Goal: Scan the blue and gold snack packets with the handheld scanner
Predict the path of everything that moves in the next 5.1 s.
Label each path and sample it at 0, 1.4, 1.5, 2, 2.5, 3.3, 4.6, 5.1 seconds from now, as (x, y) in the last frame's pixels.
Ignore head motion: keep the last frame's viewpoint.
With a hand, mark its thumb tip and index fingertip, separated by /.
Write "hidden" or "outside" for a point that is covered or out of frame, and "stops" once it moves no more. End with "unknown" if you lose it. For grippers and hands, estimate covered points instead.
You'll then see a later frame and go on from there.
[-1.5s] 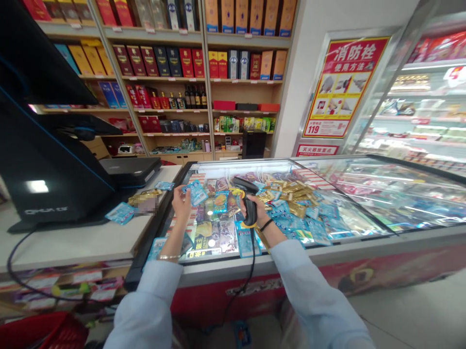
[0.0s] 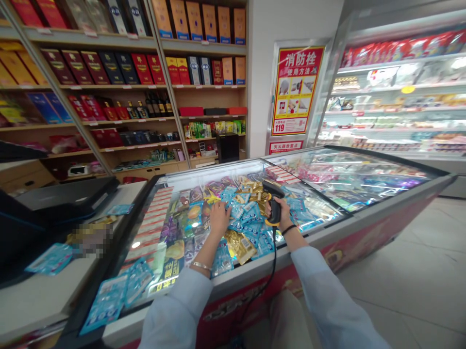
black and yellow handheld barcode scanner: (275, 202) (216, 205) (209, 208) (207, 211) (204, 213) (204, 214) (208, 205) (255, 186)
blue snack packet: (138, 278) (138, 278) (138, 278) (150, 266) (165, 201) (166, 200) (159, 196) (217, 191)
left hand: (229, 208)/(227, 205) (139, 256)/(139, 246) (141, 259)/(136, 253) (154, 246)/(144, 241) (166, 204)/(159, 204) (170, 204)/(162, 204) (165, 199)/(158, 200) (217, 193)/(209, 192)
right hand: (274, 198)/(269, 200) (213, 199)/(213, 206) (206, 201)/(207, 210) (204, 207)/(202, 212) (200, 208)/(199, 214) (200, 210)/(197, 214) (206, 201)/(204, 206) (254, 181)/(249, 182)

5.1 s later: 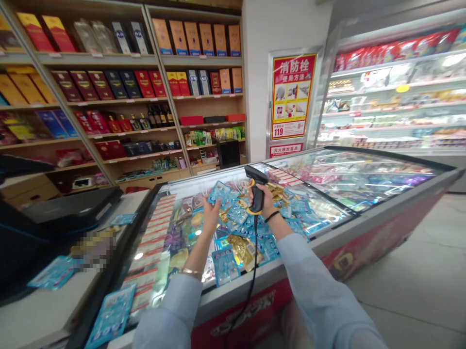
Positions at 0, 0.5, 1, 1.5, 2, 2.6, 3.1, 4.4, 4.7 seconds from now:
black and yellow handheld barcode scanner: (257, 189) (268, 195) (270, 194) (270, 193) (260, 188) (268, 186) (266, 186) (252, 196) (250, 198)
blue snack packet: (219, 196) (240, 200) (238, 200) (226, 206) (234, 199) stops
gold snack packet: hidden hidden hidden hidden hidden hidden (250, 193) (211, 176) (193, 173)
left hand: (219, 198)/(211, 197) (239, 212)/(234, 205) (243, 212)/(234, 202) (240, 209)/(233, 202) (223, 207)/(225, 205) (239, 196)/(241, 193) (245, 197)/(243, 194) (207, 176)/(202, 173) (190, 173)/(181, 172)
right hand: (256, 184)/(251, 186) (268, 189)/(263, 192) (268, 190)/(264, 192) (270, 190)/(266, 191) (257, 182)/(256, 187) (269, 178)/(264, 184) (268, 178)/(263, 184) (249, 189)/(250, 195) (247, 190)/(246, 198)

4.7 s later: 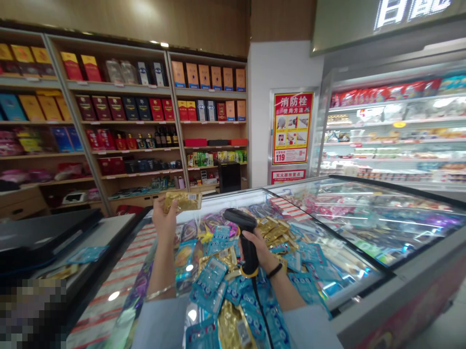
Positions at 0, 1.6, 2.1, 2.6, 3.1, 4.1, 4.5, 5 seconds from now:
black and yellow handheld barcode scanner: (246, 240) (240, 236) (152, 259) (142, 273) (144, 275) (150, 271) (208, 237) (264, 227)
gold snack packet: (181, 201) (157, 197) (86, 250) (96, 273) (87, 281) (94, 289) stops
left hand: (178, 200)/(168, 198) (150, 197)/(139, 198) (78, 248)/(70, 248) (90, 270)/(76, 266) (86, 274)/(75, 272) (74, 265)/(73, 262) (142, 233)/(142, 227) (230, 232)/(229, 228)
right hand: (243, 230)/(241, 240) (238, 226)/(232, 232) (150, 246)/(145, 258) (140, 260)/(136, 278) (142, 260)/(135, 273) (150, 253)/(143, 266) (206, 225)/(201, 231) (262, 220)/(258, 225)

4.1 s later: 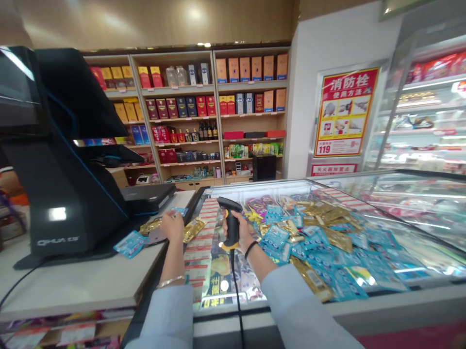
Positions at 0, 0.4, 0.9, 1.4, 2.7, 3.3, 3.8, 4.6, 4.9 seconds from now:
black and yellow handheld barcode scanner: (232, 221) (284, 199) (327, 203) (323, 204) (326, 206) (319, 210) (316, 214) stops
gold snack packet: hidden hidden hidden (289, 235) (276, 192) (272, 192) (267, 196) stops
left hand: (178, 211)/(176, 210) (225, 193)/(224, 189) (288, 206)/(287, 203) (297, 223)/(287, 215) (274, 198)/(272, 198) (271, 201)/(260, 191) (261, 195)/(256, 193) stops
right hand: (231, 209)/(226, 217) (283, 189)/(276, 194) (326, 196)/(319, 201) (323, 196)/(314, 199) (327, 199)/(317, 203) (319, 202)/(310, 210) (314, 205)/(310, 219) (313, 205)/(307, 218) (315, 205)/(305, 212)

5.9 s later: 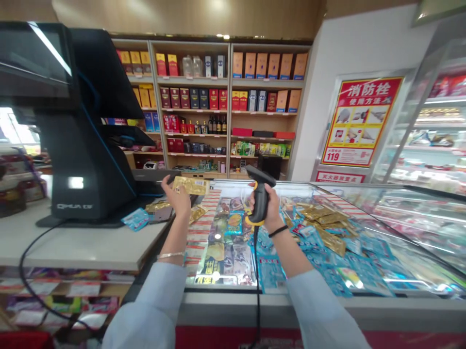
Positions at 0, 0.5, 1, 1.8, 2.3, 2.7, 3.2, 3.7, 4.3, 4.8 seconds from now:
black and yellow handheld barcode scanner: (260, 194) (223, 215) (225, 216) (304, 198) (316, 208) (314, 209) (317, 206) (310, 211) stops
gold snack packet: (191, 185) (196, 213) (200, 214) stops
gold snack packet: hidden hidden hidden hidden (252, 224) (266, 225) (268, 202) (265, 194) stops
left hand: (182, 187)/(176, 178) (182, 203)/(186, 198) (180, 201)/(184, 195) (265, 205)/(266, 206) (252, 222)/(253, 218) (259, 230)/(257, 225) (261, 203)/(259, 202) (261, 197)/(258, 190) (261, 196)/(258, 190) unknown
right hand: (264, 182)/(249, 187) (226, 202)/(218, 216) (229, 203)/(219, 214) (307, 188)/(294, 191) (322, 201)/(313, 207) (318, 201)/(310, 207) (323, 200)/(313, 206) (314, 201)/(302, 208) (308, 203)/(300, 210) (309, 203)/(301, 210)

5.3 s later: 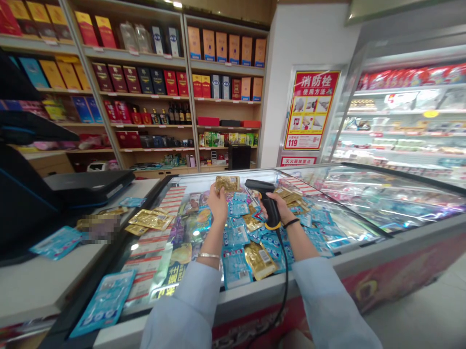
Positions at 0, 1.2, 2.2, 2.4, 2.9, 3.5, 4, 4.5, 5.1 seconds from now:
black and yellow handheld barcode scanner: (268, 202) (177, 210) (178, 216) (179, 215) (179, 215) (180, 213) (214, 192) (288, 183) (281, 190)
gold snack packet: (227, 183) (142, 204) (148, 229) stops
left hand: (222, 188)/(219, 183) (137, 203)/(127, 196) (142, 207)/(139, 204) (142, 207)/(140, 204) (144, 209)/(147, 208) (144, 209)/(147, 209) (150, 190)/(154, 188) (251, 202)/(253, 199) (248, 224)/(247, 206)
right hand: (266, 194)/(262, 202) (178, 197)/(171, 210) (179, 203)/(172, 213) (179, 202)/(173, 213) (181, 201)/(173, 212) (182, 201)/(174, 215) (216, 177)/(206, 185) (290, 175)/(281, 181) (282, 182)/(276, 187)

